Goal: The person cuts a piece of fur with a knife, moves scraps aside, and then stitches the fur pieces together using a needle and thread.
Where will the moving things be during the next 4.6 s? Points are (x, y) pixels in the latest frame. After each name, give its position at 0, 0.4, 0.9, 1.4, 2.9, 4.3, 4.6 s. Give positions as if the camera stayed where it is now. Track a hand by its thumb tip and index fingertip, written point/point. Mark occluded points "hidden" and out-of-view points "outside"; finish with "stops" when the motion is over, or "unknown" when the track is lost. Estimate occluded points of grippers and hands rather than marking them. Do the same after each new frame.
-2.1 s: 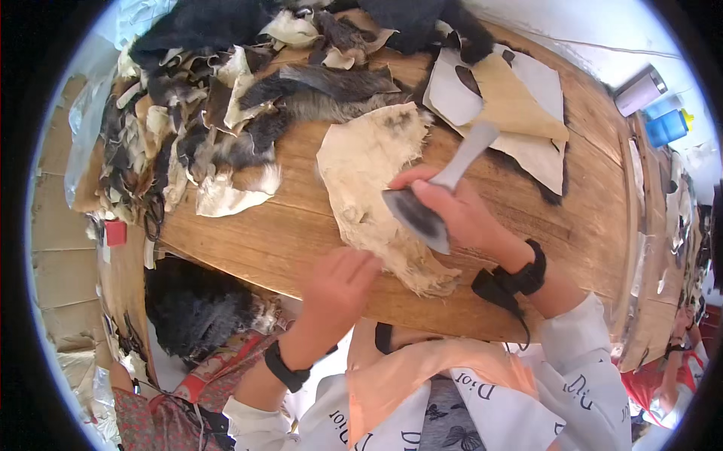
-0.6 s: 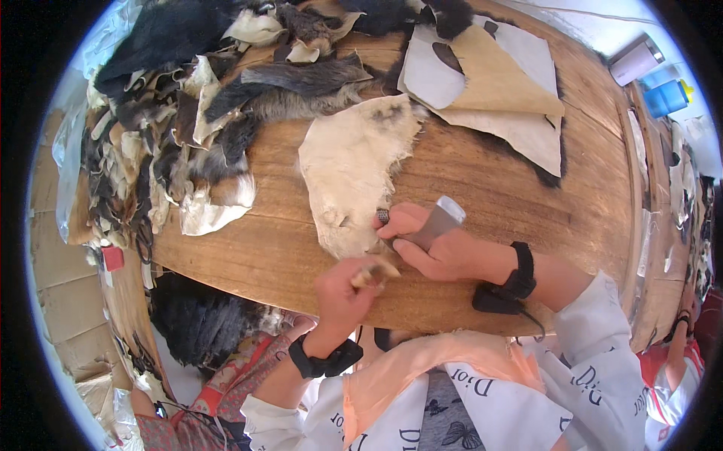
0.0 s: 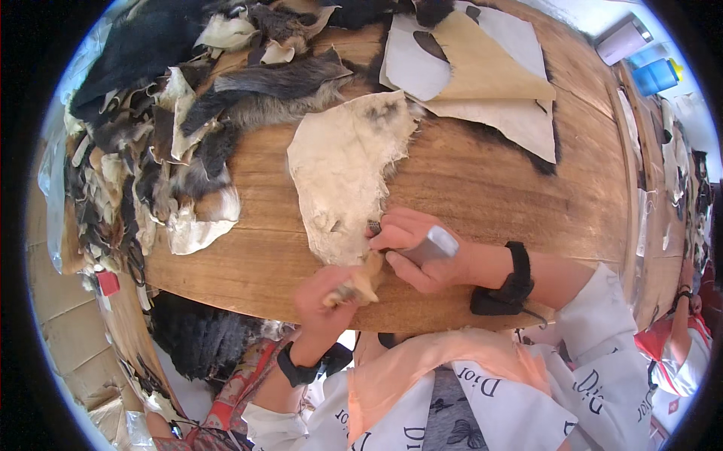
wide-bladed metal fur knife: (424, 248) (397, 207) (390, 202) (383, 229) (351, 157) (335, 116) (460, 96)
cream triangular hide piece: (348, 163) (349, 163) (347, 156) (345, 155) (379, 148) (362, 150) (362, 150)
left hand: (352, 295)/(348, 269) (341, 312)/(348, 293) (356, 261)/(344, 231) (343, 242)/(344, 232) (314, 244)/(330, 235) (180, 236)/(186, 223) (200, 233)/(208, 221)
right hand: (390, 262)/(385, 250) (377, 238)/(374, 230) (364, 213)/(353, 210) (359, 236)/(359, 228) (335, 172)/(334, 160) (324, 117)/(324, 120) (454, 122)/(456, 115)

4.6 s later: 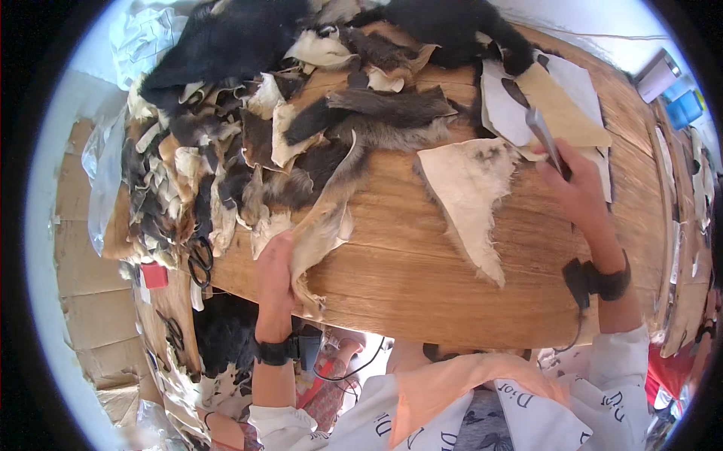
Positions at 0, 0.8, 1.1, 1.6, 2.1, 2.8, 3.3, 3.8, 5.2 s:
wide-bladed metal fur knife: (550, 147) (638, 211) (546, 221) (449, 211) (489, 230) (635, 226) (644, 241) stops
cream triangular hide piece: (471, 194) (471, 194) (471, 194) (471, 194) (471, 194) (476, 182) (508, 233) (545, 221) (552, 222)
narrow cream fur strip: (325, 220) (363, 247) (358, 243) (342, 240) (344, 267) (327, 281) stops
left hand: (287, 242)/(296, 232) (383, 277)/(387, 255) (391, 265)/(398, 240) (401, 254)/(410, 237) (374, 305)/(374, 299) (458, 240)/(459, 221) (482, 283)/(498, 246) (489, 208)/(480, 195) (493, 185)/(482, 179)
right hand: (542, 166)/(541, 160) (628, 222)/(624, 208) (556, 199)/(526, 188) (427, 222)/(424, 218) (464, 246)/(460, 242) (632, 229)/(637, 217) (611, 229)/(610, 223) (550, 257)/(559, 222) (583, 213)/(580, 223)

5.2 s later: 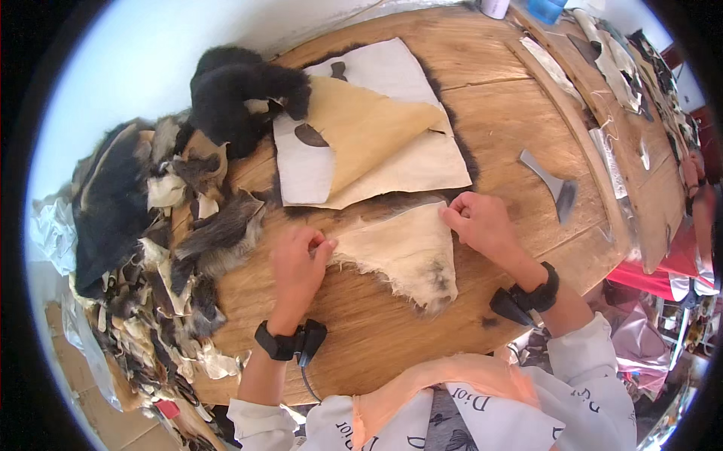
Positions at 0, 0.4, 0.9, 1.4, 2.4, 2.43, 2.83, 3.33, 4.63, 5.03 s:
cream triangular hide piece: (407, 246) (416, 238) (430, 222) (432, 219) (401, 247) stops
white and tan paper pattern: (356, 130) (356, 130) (356, 130) (356, 130) (359, 132) (364, 133) (370, 139) (393, 171) (365, 122) (365, 122)
dark brown fur strip: (220, 229) (220, 229) (220, 229) (220, 229) (220, 229) (220, 229) (220, 229) (220, 229) (220, 229) (146, 221)
left hand: (331, 243)/(320, 243) (346, 222)/(332, 225) (347, 217)/(337, 220) (368, 213)/(364, 191) (351, 177)/(347, 182) (360, 185)/(353, 188) (348, 143)/(358, 142) (416, 334)/(440, 327) (286, 190)/(291, 174) (131, 248)/(125, 239)
right hand: (446, 210)/(454, 217) (471, 211)/(476, 214) (473, 204)/(481, 206) (471, 193)/(474, 182) (466, 189)/(470, 185) (467, 189)/(472, 185) (458, 187)/(464, 184) (458, 186)/(461, 183) (495, 167)/(489, 165) (495, 169)/(489, 167)

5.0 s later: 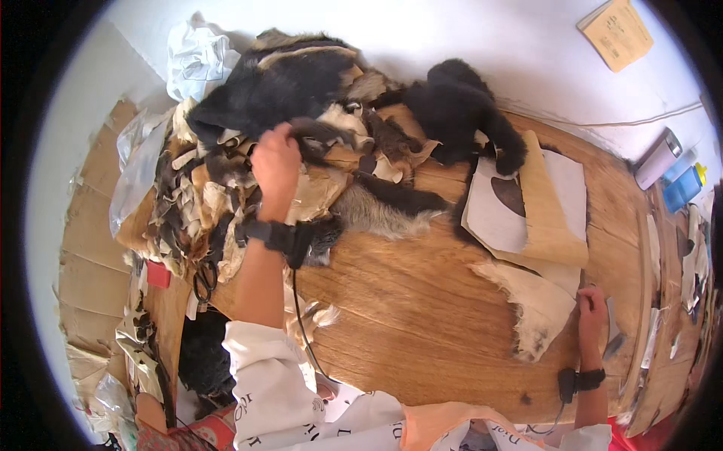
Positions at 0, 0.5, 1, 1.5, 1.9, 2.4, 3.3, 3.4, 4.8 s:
dark brown fur strip: (319, 132) (331, 140) (331, 140) (331, 140) (331, 140) hidden hidden hidden hidden
grey and black fur piece: (384, 209) (390, 211) (407, 163) (438, 268) stops
brown ragged fur scrap: (398, 141) (398, 141) (398, 141) (398, 141) (398, 141) (391, 129) (430, 167) (429, 167) (375, 178)
left hand: (287, 139)/(288, 127) (370, 190)/(376, 171) (380, 166)/(378, 163) (398, 326)/(403, 325) (393, 205)/(392, 206) (383, 135)/(380, 128) (418, 168)/(409, 178) (418, 168)/(410, 177) (316, 82)/(324, 70)
right hand: (584, 297)/(582, 294) (584, 298)/(582, 296) (582, 299)/(580, 298) (582, 294)/(579, 292) (589, 308)/(589, 303) (586, 314)/(586, 312) (587, 312)/(586, 311) (588, 312)/(587, 311) (590, 325)/(589, 323)

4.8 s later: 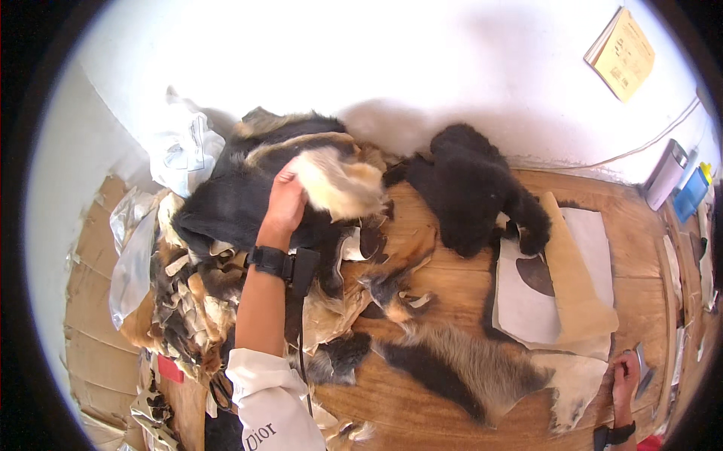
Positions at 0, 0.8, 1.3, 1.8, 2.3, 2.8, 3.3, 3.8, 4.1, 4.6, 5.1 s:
narrow cream fur strip: (345, 432) (345, 432) (345, 432) (345, 432) (345, 432) (345, 432) (347, 431) (311, 388) stops
tan and cream fur piece: (339, 184) (342, 229) (402, 267) (439, 279) (397, 289) stops
left hand: (310, 172)/(316, 157) (305, 192)/(322, 196) (382, 254)/(378, 248) (452, 302)/(445, 286) (482, 358)/(483, 348) (353, 397)/(351, 388) (332, 436)/(327, 430) (240, 290)/(220, 285) (270, 304)/(268, 300) (250, 313)/(248, 304) (213, 307)/(211, 304)
right hand: (621, 367)/(620, 366) (618, 366)/(616, 364) (607, 362)/(607, 356) (681, 348)/(681, 347) (675, 338)/(673, 340) (641, 311)/(641, 307) (665, 339)/(668, 334) (661, 360)/(661, 356) (658, 358)/(658, 355) (647, 352)/(647, 349) (640, 357)/(641, 350)

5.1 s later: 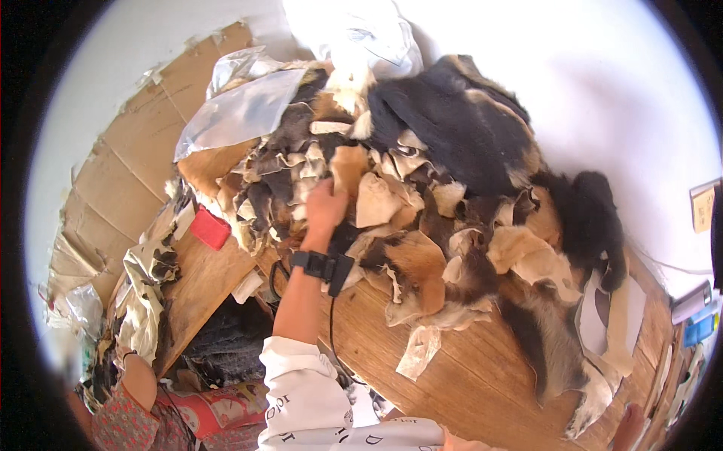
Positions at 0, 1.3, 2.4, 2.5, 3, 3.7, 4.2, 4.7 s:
large black pelt: (454, 130) (454, 130) (507, 186) (504, 186) (479, 77) (460, 110) stops
white fur piece with dark end: hidden (398, 138) (398, 151) (398, 151) (402, 158) (408, 169) (482, 203) (497, 233)
orange-tan hide scrap: (348, 171) (444, 259) stops
left hand: (346, 189)/(341, 186) (397, 200)/(410, 176) (491, 186)/(479, 137) (483, 171)/(467, 138) (414, 43)/(402, 24) (365, 162)/(366, 142) (407, 171)/(399, 138) (411, 286)/(390, 284)
right hand: (631, 410)/(632, 406) (633, 410)/(634, 404) (612, 438)/(614, 437) (613, 435)/(614, 434) (625, 422)/(626, 418) (622, 416)/(624, 415) (622, 416)/(625, 413) (616, 425)/(617, 423)

